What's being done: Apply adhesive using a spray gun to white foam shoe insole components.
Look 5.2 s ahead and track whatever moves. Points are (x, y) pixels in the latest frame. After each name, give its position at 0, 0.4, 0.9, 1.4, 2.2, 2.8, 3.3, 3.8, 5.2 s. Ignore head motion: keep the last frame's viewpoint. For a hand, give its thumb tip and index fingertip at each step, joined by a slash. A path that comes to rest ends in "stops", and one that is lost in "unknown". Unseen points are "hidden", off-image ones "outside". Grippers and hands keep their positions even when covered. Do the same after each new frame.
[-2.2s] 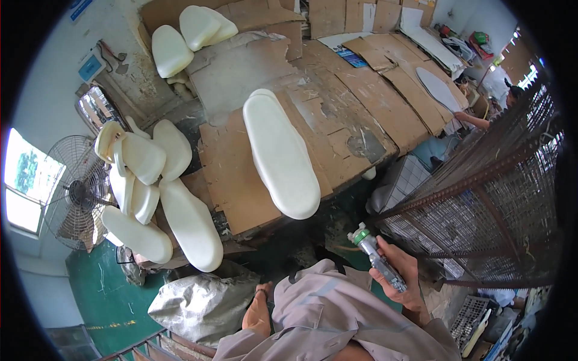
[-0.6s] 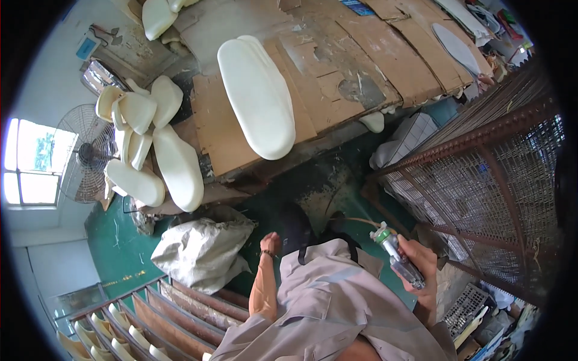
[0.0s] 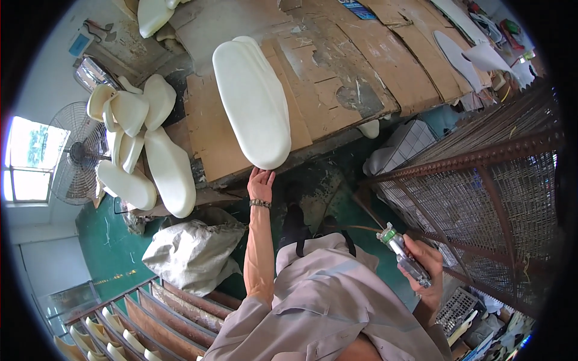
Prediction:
metal spray gun with green collar: (401, 254) (396, 237) (393, 228) (380, 230) (366, 203) (361, 216) (378, 227) (377, 244) (396, 226)
white foam insole piece: (251, 106) (251, 104) (252, 96) (318, 46) (320, 66) stops
left hand: (262, 172)/(257, 163) (263, 170)/(261, 160) (261, 164)/(254, 148) (329, 87)/(320, 78) (258, 165)/(259, 161) (273, 153)/(264, 153) (270, 164)/(266, 158) (274, 212)/(272, 209) (266, 161)/(262, 153)
right hand: (400, 266)/(405, 238) (396, 251)/(402, 220) (391, 241)/(399, 208) (375, 244)/(388, 212) (368, 216)/(371, 179) (361, 231)/(363, 197) (373, 237)/(379, 207) (386, 249)/(386, 222) (395, 236)/(403, 205)

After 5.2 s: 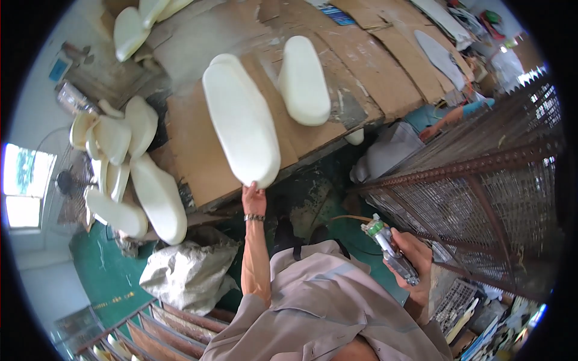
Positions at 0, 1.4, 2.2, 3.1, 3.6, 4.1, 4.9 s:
metal spray gun with green collar: (388, 247) (355, 235) (368, 262) (389, 250) (375, 225) (359, 225) (358, 229)
white foam insole piece: (241, 125) (299, 77) (299, 77) (299, 77) (299, 77) hidden hidden
white foam insole piece: hidden (241, 116) (241, 116) (241, 116) (249, 100) (300, 71) (297, 74)
left hand: (254, 183)/(249, 174) (260, 242)/(258, 240) (266, 236)/(265, 234) (259, 175)/(255, 169) (253, 153)/(246, 142) (301, 111)/(299, 108) (261, 229)/(261, 227)
right hand: (387, 256)/(394, 229) (362, 243)/(360, 213) (373, 275)/(371, 246) (391, 261)/(396, 234) (375, 239)/(381, 210) (360, 240)/(366, 207) (357, 241)/(363, 211)

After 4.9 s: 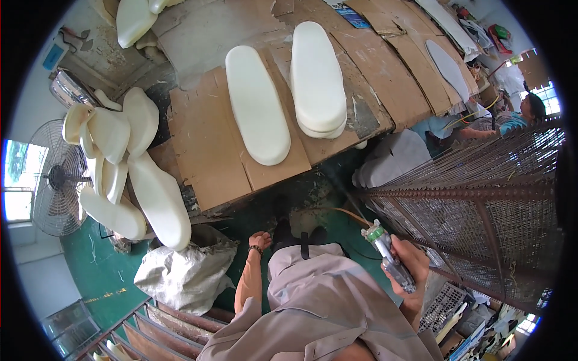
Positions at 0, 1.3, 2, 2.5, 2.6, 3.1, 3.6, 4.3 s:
metal spray gun with green collar: (388, 255) (398, 274) (364, 222) (315, 168) (302, 154) (254, 115) (248, 123) (248, 123)
white foam insole piece: (257, 106) (257, 106) (252, 105) (229, 105) (219, 108) (190, 146) (199, 163) (251, 78)
left hand: (266, 232)/(264, 230) (260, 172)/(253, 168) (258, 153)/(251, 144) (227, 183)/(228, 164) (223, 188)/(222, 168) (220, 219)/(208, 202) (219, 231)/(208, 215) (238, 150)/(231, 126)
right hand: (384, 263)/(394, 237) (396, 284)/(395, 263) (369, 243)/(380, 213) (337, 203)/(341, 174) (328, 189)/(329, 162) (272, 136)/(269, 116) (271, 151)/(270, 133) (275, 134)/(273, 118)

